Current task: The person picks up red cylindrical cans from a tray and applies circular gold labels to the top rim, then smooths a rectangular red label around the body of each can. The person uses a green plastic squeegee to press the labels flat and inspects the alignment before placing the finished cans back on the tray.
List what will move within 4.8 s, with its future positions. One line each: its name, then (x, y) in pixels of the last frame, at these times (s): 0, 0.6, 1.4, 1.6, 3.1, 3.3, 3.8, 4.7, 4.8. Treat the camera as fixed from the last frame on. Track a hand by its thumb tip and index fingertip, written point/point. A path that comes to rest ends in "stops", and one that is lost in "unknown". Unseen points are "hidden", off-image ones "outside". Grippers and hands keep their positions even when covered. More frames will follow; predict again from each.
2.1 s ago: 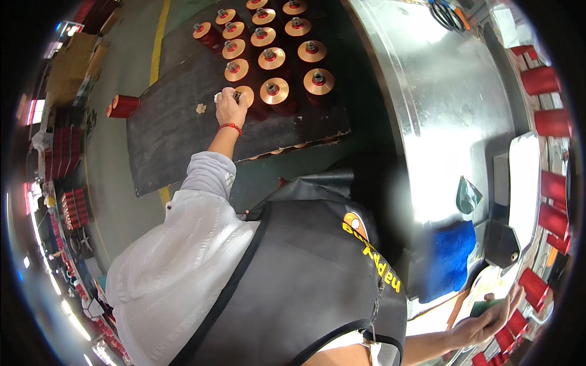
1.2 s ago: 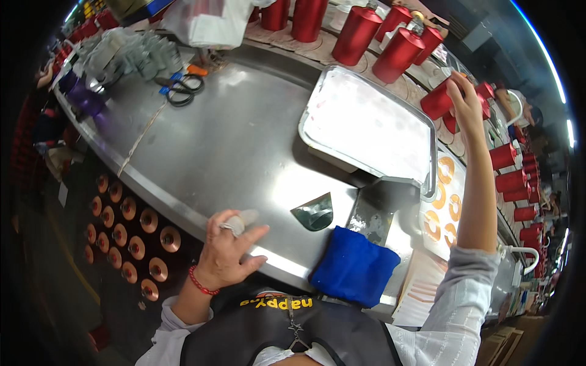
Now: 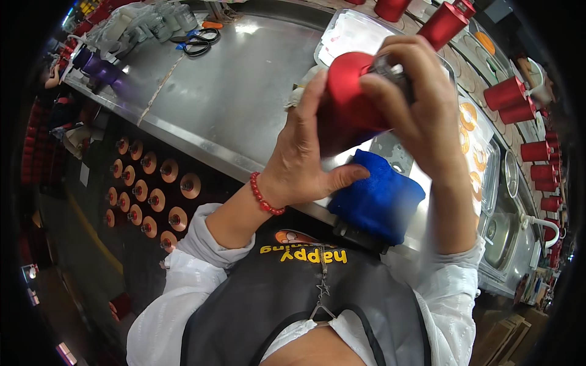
red bottle: (355, 101) (337, 121) (338, 123) (334, 121) (328, 129) (325, 131) (329, 133) (331, 150) (330, 158)
gold ring label: hidden hidden hidden hidden (475, 151) (475, 151) (474, 134) (478, 123) (474, 120)
white paper sheet: (362, 38) (394, 58) (435, 62) (433, 76) hidden hidden hidden hidden hidden
left hand: (366, 178)/(320, 76) (338, 174)/(298, 95) (337, 172)/(300, 96) (334, 172)/(294, 95) (302, 101)/(304, 71) (301, 116)/(301, 79) (309, 132)/(302, 90) (342, 153)/(316, 99) (346, 177)/(336, 105)
right hand: (365, 79)/(382, 59) (335, 54)/(339, 54) (462, 72)/(468, 73) (441, 77)/(459, 84) (490, 200)/(489, 191) (480, 157)/(475, 150) (480, 134)/(491, 135) (489, 117)/(483, 117) (480, 113)/(473, 108)

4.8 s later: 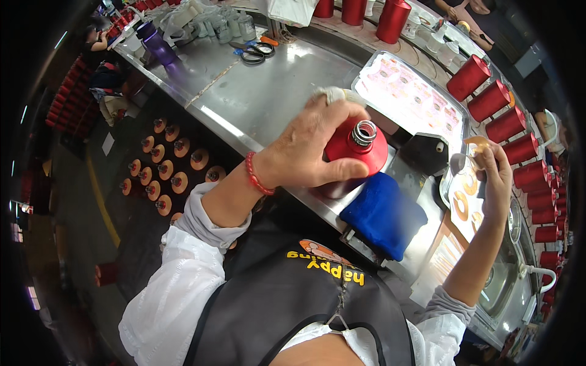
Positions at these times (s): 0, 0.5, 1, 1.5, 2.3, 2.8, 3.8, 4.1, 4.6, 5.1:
red bottle: (353, 156) (355, 152) (350, 141) (350, 141) (345, 147) stops
gold ring label: (478, 149) (398, 115) (383, 138) (355, 153) stops
left hand: (363, 173)/(364, 116) (368, 180)/(348, 116) (353, 157)/(354, 130) (313, 130)/(324, 129) (339, 148)/(342, 111) (342, 153)/(344, 111) (344, 158)/(343, 111) unknown
right hand: (486, 147)/(480, 144) (419, 119)/(413, 128) (408, 148)/(404, 158) (398, 136)/(389, 150) (381, 144)/(380, 131) (375, 152)/(380, 129) (373, 154)/(381, 129) (374, 150)/(379, 129) (378, 147)/(379, 128) (372, 149)/(379, 130)

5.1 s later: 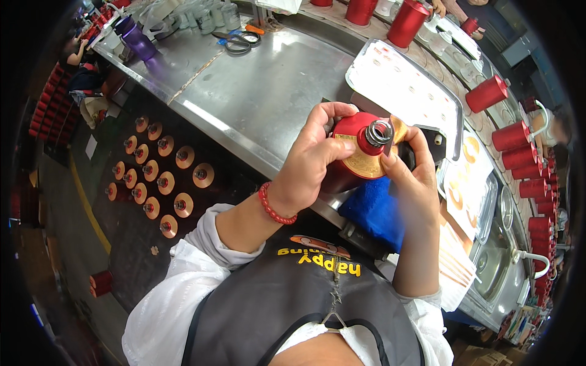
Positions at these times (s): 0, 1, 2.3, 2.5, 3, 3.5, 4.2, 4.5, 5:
green plastic squeegee: (406, 156) (405, 160) (403, 165) (405, 165) (404, 164) (405, 160) (405, 178) (412, 175) (414, 182)
left hand: (351, 143)/(353, 110) (346, 134)/(359, 117) (361, 162)/(362, 115) (347, 140)/(363, 114) (343, 139)/(362, 115) (347, 148)/(349, 111) (361, 182)/(359, 149) (359, 185)/(364, 183) (367, 200)/(372, 178)
right hand: (383, 153)/(386, 131) (383, 154)/(389, 132) (373, 169)/(391, 132) (376, 167)/(392, 131) (376, 166)/(390, 132) (390, 155)/(389, 135) (378, 172)/(392, 155) (392, 162)/(394, 157) (389, 171)/(397, 156)

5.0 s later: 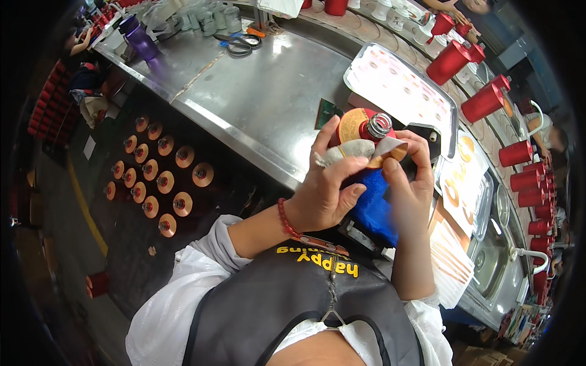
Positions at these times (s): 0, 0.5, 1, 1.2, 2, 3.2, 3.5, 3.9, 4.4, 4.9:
red bottle: (360, 143) (362, 137) (362, 133) (361, 130) (371, 133) (372, 137) stops
gold ring label: (364, 145) (361, 141) (364, 140) (360, 136) (366, 136) (371, 142) (375, 144) (377, 148) (374, 136) (374, 135)
green plastic squeegee: (408, 167) (407, 160) hidden hidden hidden (413, 145) (416, 151) (414, 153) (415, 154) (415, 148)
left hand: (364, 186)/(368, 162) (369, 183)/(357, 135) (354, 145)/(342, 115) (356, 141)/(344, 110) (362, 140)/(357, 102) (372, 151)/(362, 111) (375, 147)/(372, 112) (372, 169)/(370, 130) (370, 178)/(383, 172) (365, 170)/(369, 164)
right hand: (383, 157)/(390, 144) (385, 149)/(392, 145) (396, 138)/(392, 133) (394, 139)/(392, 133) (427, 135)/(401, 139) (392, 135)/(397, 135) (395, 139)/(398, 139) (393, 139)/(399, 137) (393, 144)/(401, 135) (397, 135)/(397, 131)

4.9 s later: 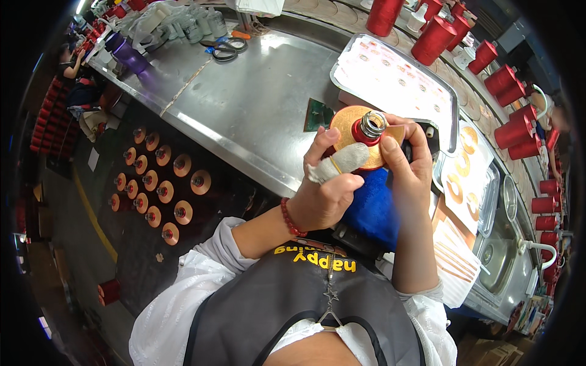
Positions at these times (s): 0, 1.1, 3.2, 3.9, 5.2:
red bottle: (360, 140) (361, 137) (345, 143) stops
gold ring label: (360, 139) (360, 140) (349, 142) stops
green plastic squeegee: (406, 151) (407, 149) hidden hidden (408, 167)
left hand: (353, 176)/(354, 172) (362, 155)/(344, 112) (335, 143)/(343, 103) (324, 130)/(340, 106) (344, 148)/(332, 105)
right hand: (385, 138)/(386, 132) (387, 134)/(390, 135) (363, 160)/(379, 122) (352, 154)/(366, 117) (410, 164)/(415, 145)

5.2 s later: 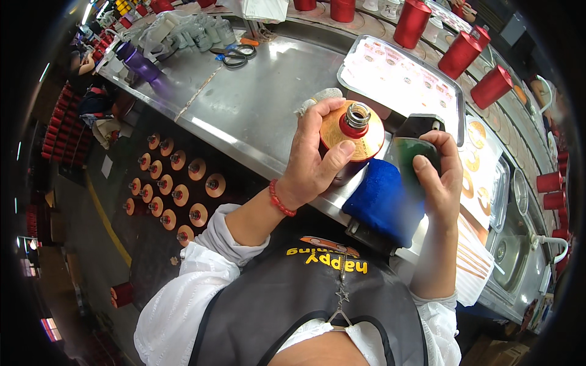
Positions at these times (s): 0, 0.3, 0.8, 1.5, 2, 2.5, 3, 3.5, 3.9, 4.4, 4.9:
red bottle: (352, 137) (351, 137) (351, 138) (346, 138) (338, 135) (340, 128) (343, 132) (345, 133) (349, 136) (345, 134) (351, 137)
gold ring label: (353, 136) (352, 136) (351, 137) (350, 134) (342, 134) (339, 129) (344, 134) (345, 134) (352, 136) (346, 136) (353, 139)
green plastic squeegee: (415, 160) (409, 157) (409, 155) (417, 145) (401, 140) (387, 135) (397, 100) (377, 106) (377, 99) (378, 91) (367, 95)
left hand: (351, 145)/(339, 104) (355, 144)/(339, 103) (350, 143)/(339, 105) (313, 119)/(342, 101) (327, 129)/(335, 102) (349, 166)/(326, 92) (335, 162)/(331, 102) (343, 154)/(338, 100) (333, 145)/(342, 99) (345, 152)/(341, 104) (334, 147)/(345, 100)
right hand: (416, 157)/(420, 139) (410, 157)/(417, 136) (407, 155)/(414, 135) (412, 155)/(409, 132) (375, 161)/(362, 137) (388, 124)/(399, 113) (394, 98)/(398, 81) (376, 95)/(379, 80) (373, 89)/(375, 71) (368, 91)/(369, 75) (367, 92)/(364, 76)

